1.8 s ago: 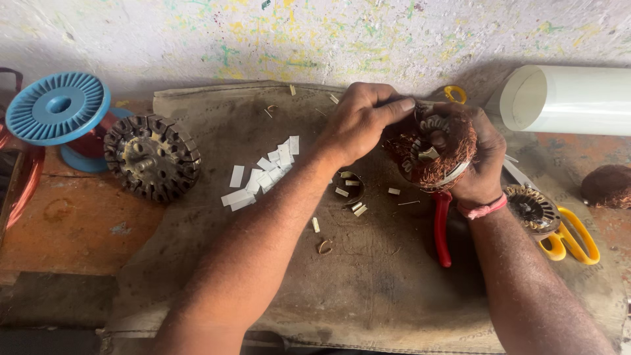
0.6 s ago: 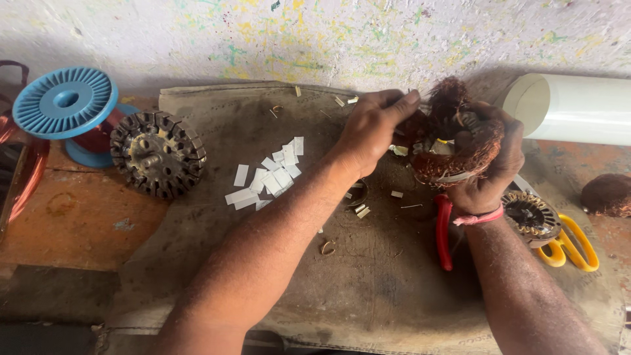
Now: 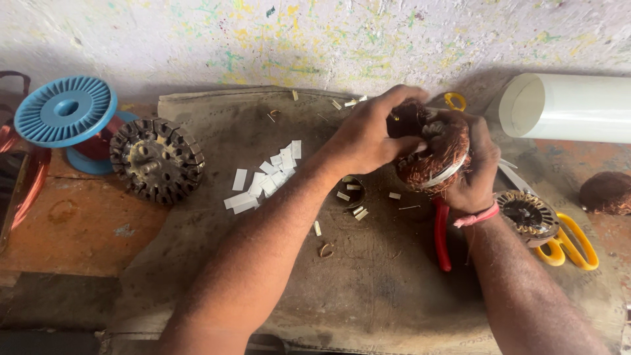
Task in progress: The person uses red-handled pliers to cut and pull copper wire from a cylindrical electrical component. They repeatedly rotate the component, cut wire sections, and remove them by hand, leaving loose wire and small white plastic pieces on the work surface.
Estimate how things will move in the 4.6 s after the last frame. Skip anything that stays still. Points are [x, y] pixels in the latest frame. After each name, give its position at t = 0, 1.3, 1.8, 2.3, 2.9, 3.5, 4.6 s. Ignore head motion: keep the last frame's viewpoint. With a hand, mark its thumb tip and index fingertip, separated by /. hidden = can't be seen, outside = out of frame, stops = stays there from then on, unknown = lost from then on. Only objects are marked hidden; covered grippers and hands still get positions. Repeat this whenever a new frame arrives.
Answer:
small motor stator with copper windings: [429, 148] [416, 153] [408, 152] [407, 144] [395, 149] [388, 154] [394, 153]
left hand: [428, 147]/[428, 99] [394, 144]/[399, 131] [371, 141]/[389, 131] [416, 130]/[410, 120] [405, 121]/[403, 123] [406, 126]/[389, 132] [416, 129]/[373, 150]
right hand: [428, 145]/[447, 118] [412, 151]/[436, 118] [405, 153]/[435, 137] [407, 161]/[421, 136] [412, 157]/[414, 127] [409, 165]/[412, 131] [409, 168]/[415, 131]

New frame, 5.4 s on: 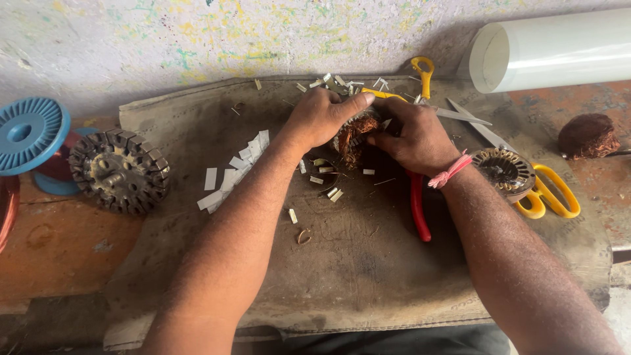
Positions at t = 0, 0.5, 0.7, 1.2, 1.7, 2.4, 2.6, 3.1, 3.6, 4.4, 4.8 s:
red-handled cutting pliers: [421, 183] [421, 183] [421, 183] [421, 183] [426, 179] [471, 133] [477, 134] [407, 160] [396, 150] [388, 158] [396, 154]
left hand: [367, 101]/[335, 128] [366, 101]/[328, 136] [369, 103]/[333, 131] [369, 99]/[334, 126] [368, 96]/[337, 114] [355, 103]/[340, 113] [357, 102]/[341, 112] [367, 98]/[351, 101] [373, 100]/[351, 124] [366, 85]/[361, 94] [374, 94]/[367, 104]
right hand: [373, 142]/[373, 105] [374, 140]/[374, 102] [375, 141]/[376, 105] [375, 138]/[376, 102] [397, 212]/[427, 201] [462, 179]/[465, 167] [481, 197]/[455, 143] [417, 197]/[415, 180] [385, 179]/[409, 155] [375, 175]/[376, 171] [401, 186]/[404, 183]

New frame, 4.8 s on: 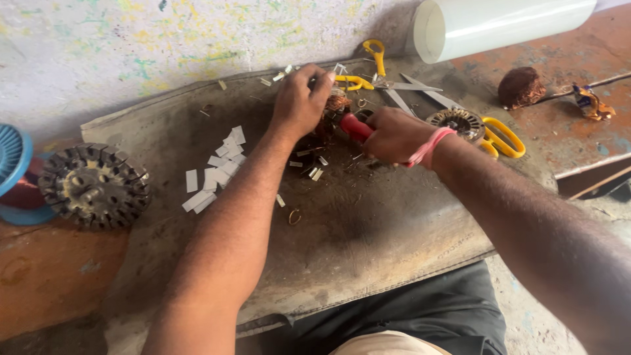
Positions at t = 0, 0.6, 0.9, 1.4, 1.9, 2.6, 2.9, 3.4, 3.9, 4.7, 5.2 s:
small motor stator with copper windings: [327, 109] [329, 112] [330, 111] [329, 112] [325, 111] [329, 112] [327, 108] [325, 110] [329, 107] [312, 107] [308, 102]
red-handled cutting pliers: [359, 129] [358, 125] [349, 133] [360, 133] [370, 127] [351, 130] [356, 137] [359, 135] [404, 164] [371, 127] [372, 137]
left hand: [330, 75]/[326, 86] [335, 78]/[327, 86] [335, 75]/[328, 84] [334, 77]/[331, 82] [327, 73]/[324, 84] [334, 78]/[329, 84] [330, 70]/[327, 78] [327, 73]/[322, 83] [325, 73]/[320, 80] [313, 72]/[310, 83] [316, 72]/[314, 74]
right hand: [369, 151]/[370, 149] [358, 141]/[372, 122] [355, 151]/[365, 139] [359, 141]/[354, 147] [377, 150]/[383, 134] [355, 155]/[369, 136] [351, 149]/[353, 148] [361, 158]/[370, 154] [398, 193]/[418, 188] [369, 149]/[383, 130] [329, 111]/[311, 64]

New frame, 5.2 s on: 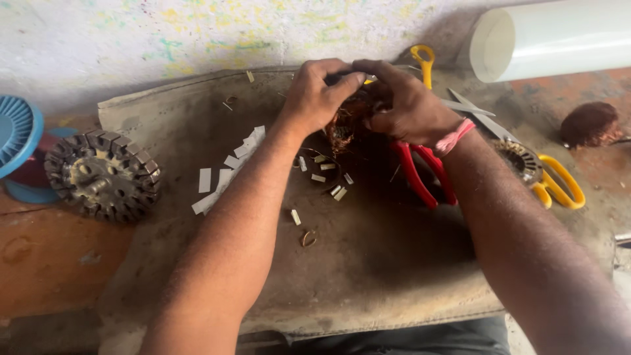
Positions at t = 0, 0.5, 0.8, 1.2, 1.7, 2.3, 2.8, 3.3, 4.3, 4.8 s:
left hand: [362, 79]/[358, 79] [354, 116]/[344, 119] [353, 142]/[335, 119] [352, 141]/[336, 118] [350, 136]/[337, 116] [349, 140]/[348, 125] [340, 141]/[346, 71] [346, 145]/[340, 79] [362, 147]/[358, 88] [344, 104]/[336, 81]
right hand: [370, 126]/[358, 69] [360, 126]/[356, 78] [360, 129]/[353, 80] [363, 125]/[356, 77] [361, 126]/[356, 76] [364, 115]/[362, 70] [361, 119]/[361, 74] [361, 119]/[358, 76] [361, 115]/[355, 81] [360, 101]/[372, 81]

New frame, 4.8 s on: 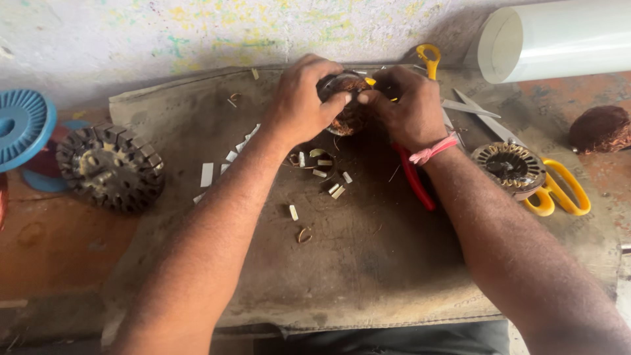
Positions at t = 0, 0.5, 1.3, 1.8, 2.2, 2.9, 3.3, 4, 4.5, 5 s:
small motor stator with copper windings: [347, 103] [350, 112] [348, 110] [346, 113] [353, 110] [344, 110] [345, 110] [351, 121] stops
red-handled cutting pliers: [414, 163] [414, 163] [414, 163] [414, 163] [414, 163] [414, 163] [409, 151] [418, 168] [412, 131] [401, 129]
left hand: [347, 100]/[339, 76] [340, 95]/[326, 83] [340, 100]/[328, 95] [335, 112]/[336, 95] [340, 111]/[331, 92] [344, 107]/[336, 79] [352, 102]/[342, 77] [366, 114]/[353, 92] [368, 111]/[353, 85] [370, 112]/[358, 83]
right hand: [362, 97]/[376, 77] [365, 132]/[364, 80] [348, 138]/[347, 121] [359, 112]/[363, 113] [383, 90]/[392, 90] [379, 107]/[388, 95] [400, 164]/[427, 151] [415, 191]/[418, 170] [441, 146]/[426, 107] [430, 141]/[393, 117]

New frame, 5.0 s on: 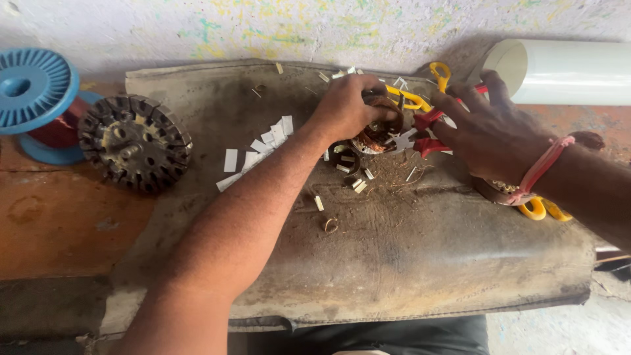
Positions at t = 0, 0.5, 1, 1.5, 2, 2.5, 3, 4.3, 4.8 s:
red-handled cutting pliers: [434, 132] [435, 138] [431, 140] [434, 148] [436, 139] [427, 140] [438, 140] [437, 171] [437, 171]
left hand: [397, 116]/[387, 90] [396, 118]/[384, 99] [392, 120]/[388, 103] [396, 122]/[392, 106] [400, 124]/[384, 107] [398, 122]/[384, 106] [400, 122]/[383, 107] [378, 116]/[374, 97] [389, 143]/[381, 86]
right hand: [455, 145]/[424, 122] [436, 152]/[439, 113] [447, 162]/[421, 134] [431, 172]/[437, 149] [451, 154]/[436, 124] [445, 159]/[433, 132] [434, 155]/[439, 158] [383, 156]/[380, 88] [397, 151]/[393, 94]

